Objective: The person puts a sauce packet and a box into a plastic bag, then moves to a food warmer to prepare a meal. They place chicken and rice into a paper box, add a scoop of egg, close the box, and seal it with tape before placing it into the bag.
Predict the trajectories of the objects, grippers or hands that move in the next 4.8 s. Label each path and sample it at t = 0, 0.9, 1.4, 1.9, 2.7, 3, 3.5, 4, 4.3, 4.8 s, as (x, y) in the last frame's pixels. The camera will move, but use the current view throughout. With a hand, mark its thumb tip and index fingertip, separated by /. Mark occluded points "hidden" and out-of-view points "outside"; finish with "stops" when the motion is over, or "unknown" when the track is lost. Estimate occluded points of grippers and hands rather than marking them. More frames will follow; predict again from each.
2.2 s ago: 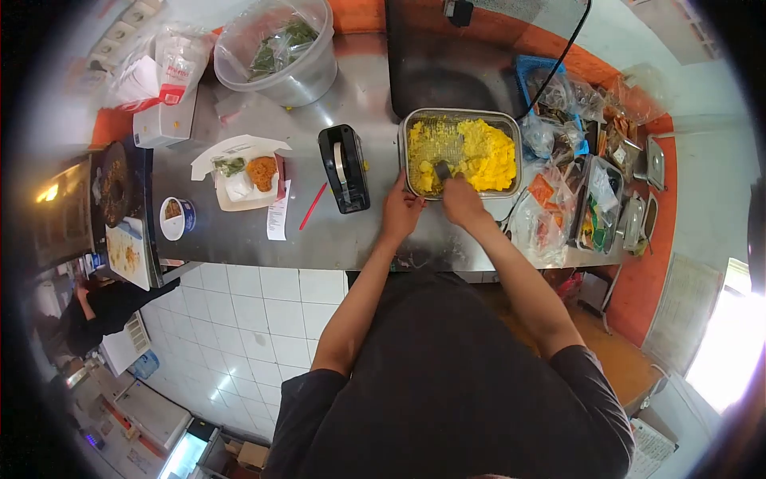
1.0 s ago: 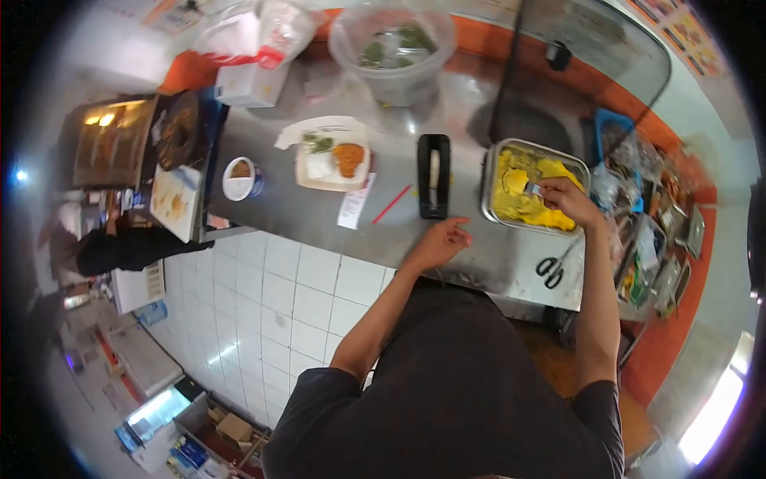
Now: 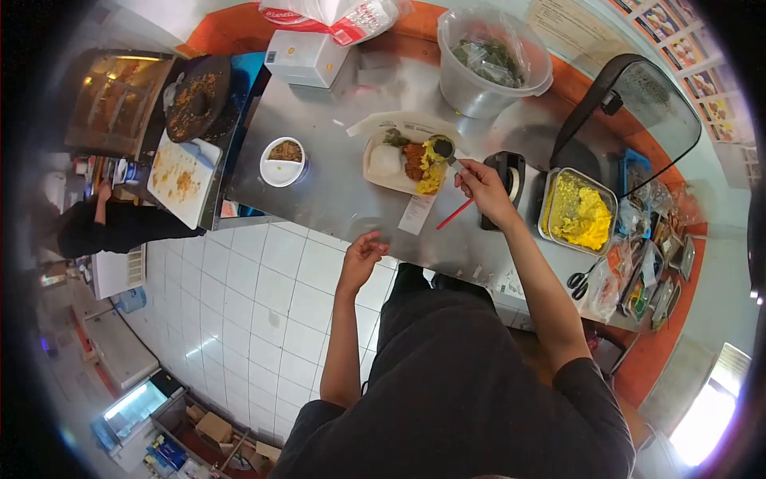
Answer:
metal serving scoop: (444, 148) (567, 209) (566, 217) stops
sauce packet: hidden hidden hidden (683, 233) (607, 204) (446, 166) (395, 173) stops
red pen: (455, 213) (455, 213) (455, 213) (455, 213) (455, 213) (455, 213) (455, 213) (447, 217) (446, 220) (443, 224)
left hand: (383, 244)/(380, 230) (456, 233)/(450, 218) (534, 300)/(527, 282) (540, 292)/(530, 275) (495, 309)/(481, 297) (402, 306)/(393, 295) (347, 301)/(340, 293) (358, 264)/(356, 253) (405, 229)/(408, 219) (416, 237)/(419, 224)
right hand: (461, 170)/(451, 163) (587, 222)/(588, 217) (682, 255)/(682, 253) (691, 234)/(690, 233) (626, 210)/(619, 210) (471, 161)/(469, 165) (402, 158)/(402, 157) (453, 204)/(452, 193) (460, 222)/(454, 207) (438, 219)/(441, 216)

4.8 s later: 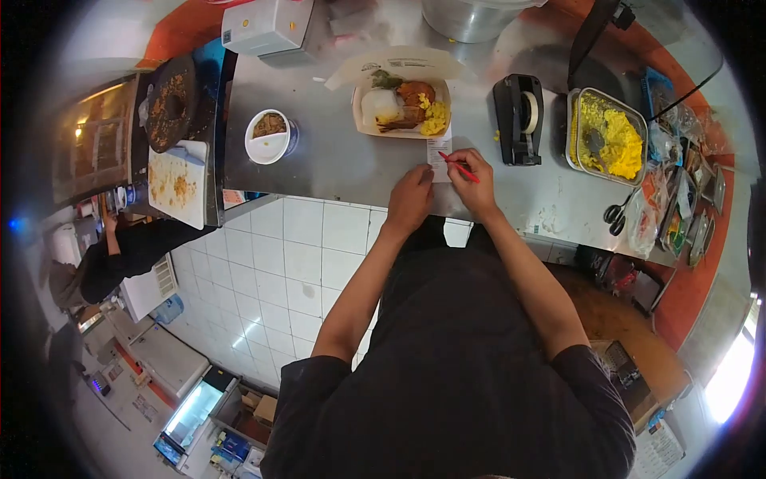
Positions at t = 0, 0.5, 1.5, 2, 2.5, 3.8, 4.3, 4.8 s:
red pen: (458, 166) (456, 171) (467, 137) stops
left hand: (431, 185)/(431, 170) (430, 190)/(431, 177) (368, 91)/(350, 55) (400, 143)/(384, 107) (393, 126)/(373, 92) (381, 139)/(383, 108) (402, 127)/(412, 93) (410, 128)/(415, 96)
right hand: (452, 162)/(454, 157) (451, 164)/(450, 159) (448, 87)/(450, 48) (437, 147)/(442, 98) (431, 113)/(439, 77) (448, 128)/(432, 98) (467, 133)/(467, 110) (537, 157)/(531, 161)

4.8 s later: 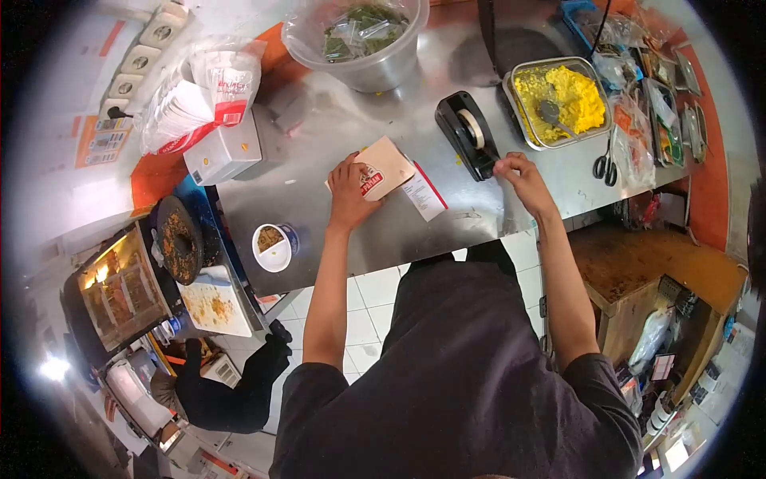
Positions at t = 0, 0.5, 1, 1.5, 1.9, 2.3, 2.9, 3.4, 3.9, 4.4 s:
paper meal box: (373, 171) (375, 179) (375, 178) (377, 182) (385, 187) stops
white paper receipt: (423, 194) (423, 194) (423, 194) (424, 198) (375, 201) (385, 198) (387, 197) (383, 198) (384, 195) (390, 194)
left hand: (379, 195)/(367, 168) (389, 196)/(369, 175) (386, 202)/(368, 176) (394, 203)/(372, 178) (384, 197)/(354, 174) (392, 195)/(380, 180) (391, 195)/(378, 178) (396, 199)/(377, 178) (399, 201)/(374, 176) (402, 202)/(376, 176)
right hand: (496, 165)/(495, 170) (440, 209)/(439, 212) (390, 199)/(398, 200) (440, 190)/(444, 183) (408, 194)/(411, 185) (482, 150)/(492, 150) (505, 179)/(509, 180) (395, 181)/(405, 174) (487, 158)/(495, 155) (500, 185)/(502, 185)

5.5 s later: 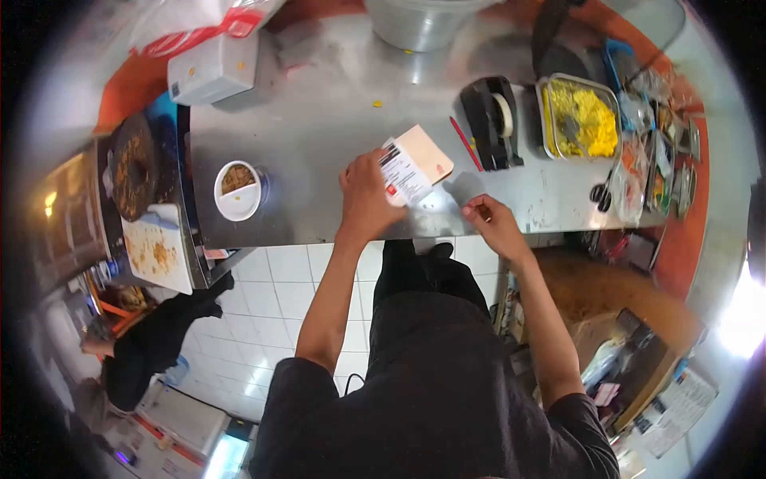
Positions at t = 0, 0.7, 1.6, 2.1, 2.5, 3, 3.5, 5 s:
paper meal box: (406, 168) (557, 374) (579, 372) stops
white paper receipt: (405, 174) (557, 375) (579, 376) stops
clear plastic bag: hidden hidden (592, 363) (610, 393) (613, 378) (595, 397) (584, 412) (579, 428)
left hand: (399, 199)/(388, 150) (555, 380)/(574, 370) (596, 359)/(597, 358) (623, 391)/(622, 386) (626, 388)/(629, 379) (599, 411)/(604, 407) (582, 433)/(596, 424) (575, 431)/(579, 425)
right hand: (466, 208)/(469, 207) (555, 390)/(551, 380) (565, 445)/(569, 438) (588, 365)/(590, 362) (595, 392)/(596, 390) (594, 391)/(600, 388) (597, 392)/(605, 390) (574, 435)/(571, 434)

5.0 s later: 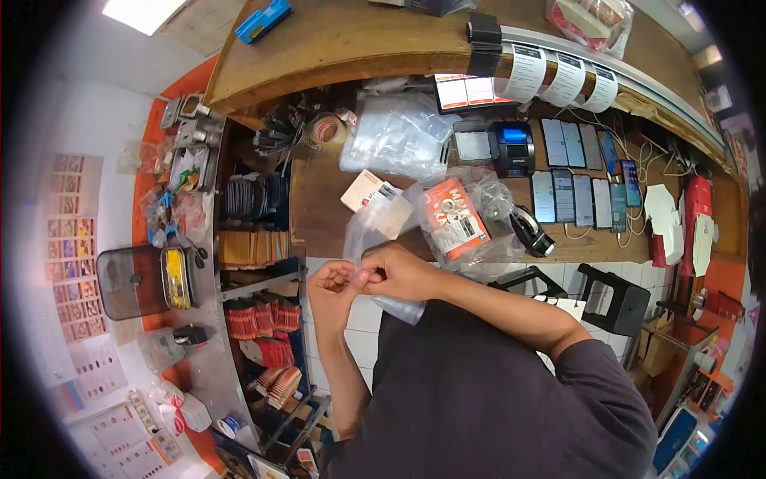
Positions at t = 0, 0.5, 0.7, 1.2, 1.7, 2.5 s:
clear plastic bag: (383, 245) (354, 224) (312, 228) (323, 240) (323, 240) (323, 229)
left hand: (366, 273)/(356, 263) (317, 250)/(312, 245) (320, 247)/(314, 239) (314, 241)/(310, 221) (284, 234)/(283, 226) (296, 234)/(289, 230)
right hand: (361, 284)/(378, 277) (327, 250)/(332, 233) (306, 265)/(315, 243) (336, 238)/(335, 232) (355, 227)/(356, 223) (374, 206)/(367, 194)

